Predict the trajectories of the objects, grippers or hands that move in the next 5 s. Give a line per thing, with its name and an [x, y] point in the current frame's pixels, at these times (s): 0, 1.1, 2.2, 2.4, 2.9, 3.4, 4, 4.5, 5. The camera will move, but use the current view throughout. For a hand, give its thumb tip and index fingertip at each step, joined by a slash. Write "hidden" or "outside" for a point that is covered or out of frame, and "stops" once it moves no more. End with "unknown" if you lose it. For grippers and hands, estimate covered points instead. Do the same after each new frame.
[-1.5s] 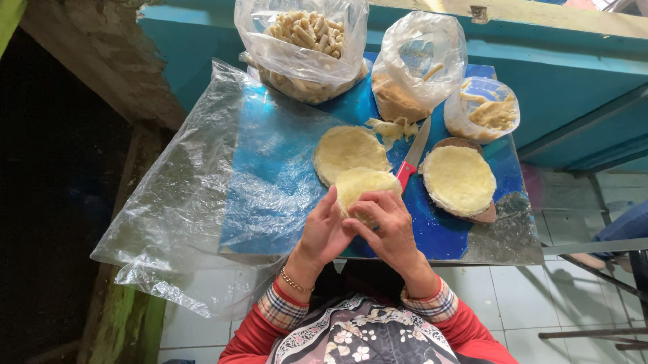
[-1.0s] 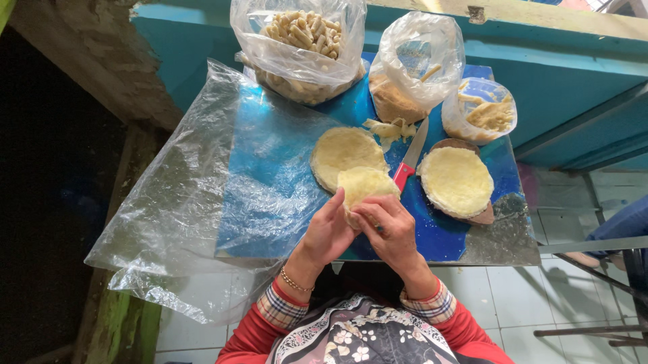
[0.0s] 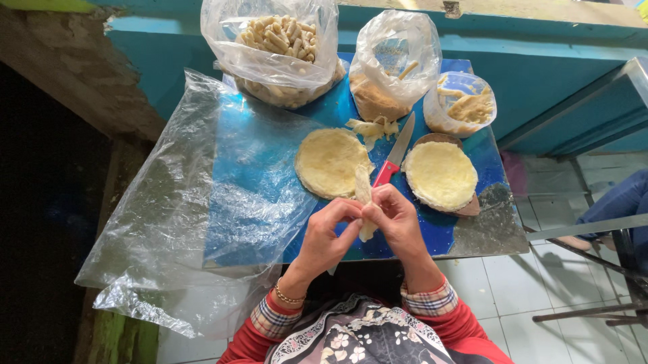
thin round pastry wrapper: [364, 192] [368, 207] [437, 164] [438, 163] [442, 170] stops
thin round pastry wrapper: hidden [337, 212] [311, 203] [314, 202] [340, 211] [348, 221] [359, 225] [362, 225] [363, 219]
left hand: [360, 222]/[359, 217] [321, 205]/[327, 200] [302, 194]/[304, 188] [307, 195]/[310, 190] [336, 204]/[340, 196] [335, 212]/[342, 212] [351, 225]/[356, 222] [356, 223]/[357, 223] [357, 215]/[356, 215]
right hand: [365, 209]/[373, 204] [394, 189]/[393, 183] [429, 177]/[436, 171] [426, 178]/[430, 174] [414, 195]/[419, 184] [356, 221]/[359, 211] [363, 228]/[363, 220] [375, 222]/[369, 220] [380, 219]/[373, 218]

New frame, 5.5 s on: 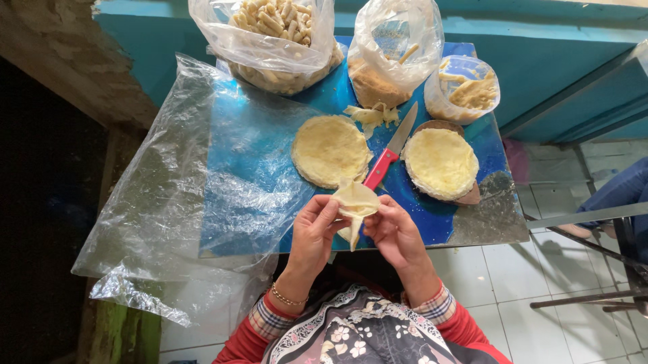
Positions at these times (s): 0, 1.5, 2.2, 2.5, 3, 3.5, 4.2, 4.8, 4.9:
thin round pastry wrapper: [359, 200] [465, 198] [444, 152] [447, 153] [455, 171] [366, 222] [375, 222] [385, 264] [383, 242]
thin round pastry wrapper: [351, 212] [294, 212] [302, 213] [319, 212] [333, 158] stops
left hand: [332, 204]/[339, 203] [286, 198]/[286, 199] [305, 198]/[305, 201] [331, 200]/[331, 203] [363, 186]/[346, 158] [359, 213]/[363, 176] [369, 232]/[353, 184] [385, 242]/[382, 224] [381, 233]/[378, 225]
right hand: [382, 205]/[373, 202] [509, 174]/[490, 172] [434, 171]/[439, 165] [432, 182]/[432, 170] [466, 146]/[464, 143] [415, 211]/[419, 199] [410, 209]/[408, 202] [401, 241]/[401, 232] [402, 242]/[400, 231]

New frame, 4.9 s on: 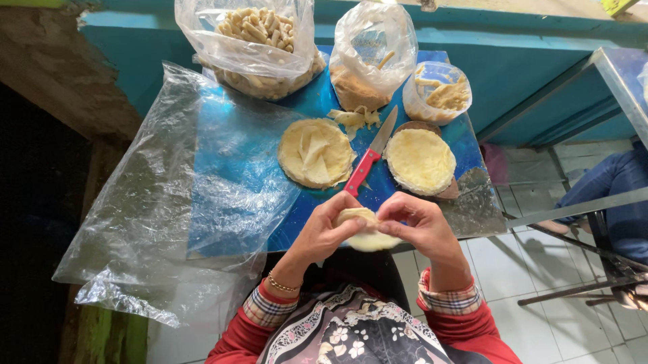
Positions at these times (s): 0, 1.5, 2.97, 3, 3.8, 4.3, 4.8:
thin round pastry wrapper: [367, 231] [348, 227] [375, 229] [376, 231] [424, 165] [420, 161] [429, 164]
left hand: [364, 222]/[361, 215] [364, 226]/[364, 216] [390, 208]/[388, 202] [393, 206]/[391, 199] [425, 133]/[421, 130] [409, 130]/[411, 120] [413, 151]/[417, 146]
right hand: [383, 229]/[382, 219] [373, 230]/[369, 223] [400, 211]/[402, 204] [403, 210]/[404, 203] [447, 135]/[450, 133] [437, 129]/[441, 127] [441, 130]/[449, 130]

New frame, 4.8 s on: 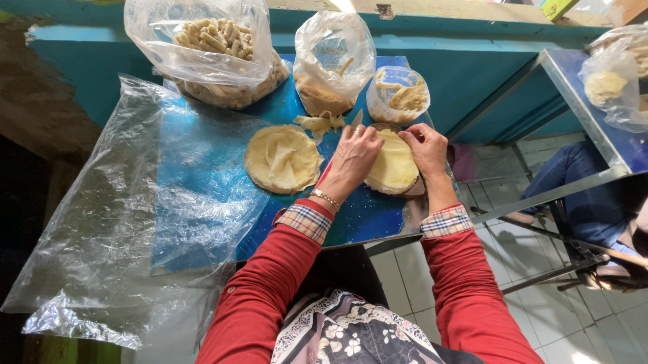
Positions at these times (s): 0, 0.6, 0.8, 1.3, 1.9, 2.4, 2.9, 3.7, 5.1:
thin round pastry wrapper: [281, 159] [281, 159] [281, 159] [290, 173] [350, 193] [372, 197] [382, 199] [394, 138] [336, 138]
left hand: [373, 149]/[377, 144] [386, 193]/[390, 160] [331, 187]/[338, 169] [281, 162]/[278, 166] [335, 197]/[332, 195] [357, 202]/[357, 191] [358, 186]/[358, 187] [368, 156]/[370, 157] [251, 182]/[238, 162]
right hand: [397, 127]/[405, 127] [376, 146]/[372, 123] [371, 141]/[379, 118] [288, 192]/[287, 163] [381, 173]/[360, 162] [393, 185]/[392, 179] [400, 175]/[397, 172] [413, 164]/[411, 159] [274, 181]/[275, 168]

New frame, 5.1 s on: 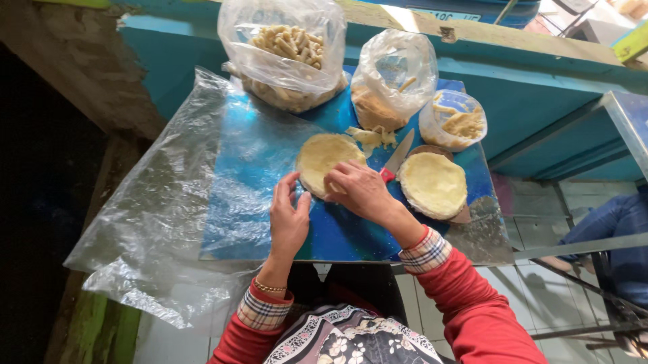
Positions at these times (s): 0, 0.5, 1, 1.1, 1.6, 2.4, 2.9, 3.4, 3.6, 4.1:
thin round pastry wrapper: [329, 162] [326, 161] [382, 136] [397, 131] [340, 190] [345, 190] [347, 191] [352, 188] stops
left hand: [306, 195]/[296, 174] [323, 197]/[320, 174] [331, 209]/[327, 183] [336, 205]/[329, 183] [295, 189]/[336, 175] [317, 197]/[345, 180] [322, 196]/[338, 168] [337, 200]/[344, 172] [328, 200]/[343, 172] [326, 200]/[346, 171]
right hand: [328, 197]/[331, 185] [336, 155]/[337, 158] [413, 120]/[408, 117] [426, 120]/[420, 115] [336, 215]/[340, 204] [335, 220]/[339, 213] [344, 219]/[347, 210] [350, 217]/[349, 216] [346, 223]/[349, 216] [345, 221]/[348, 214]

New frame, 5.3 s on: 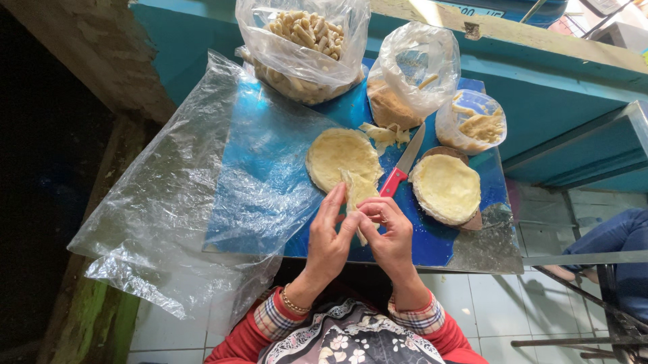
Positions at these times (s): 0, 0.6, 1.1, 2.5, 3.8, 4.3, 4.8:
thin round pastry wrapper: [359, 197] [352, 209] [363, 215] [448, 216] [453, 183] [462, 193] [462, 193]
thin round pastry wrapper: hidden hidden [355, 218] [291, 202] [323, 214] [348, 222] [368, 240]
left hand: [356, 216]/[343, 184] [344, 217]/[344, 213] [346, 216]/[344, 201] [282, 190]/[283, 181] [316, 202]/[322, 198] [346, 215]/[353, 206] [351, 221]/[358, 213]
right hand: [359, 216]/[360, 212] [368, 209]/[358, 195] [362, 209]/[363, 207] [473, 192]/[457, 185] [435, 205]/[435, 196] [416, 219]/[423, 211] [389, 236]/[373, 221]

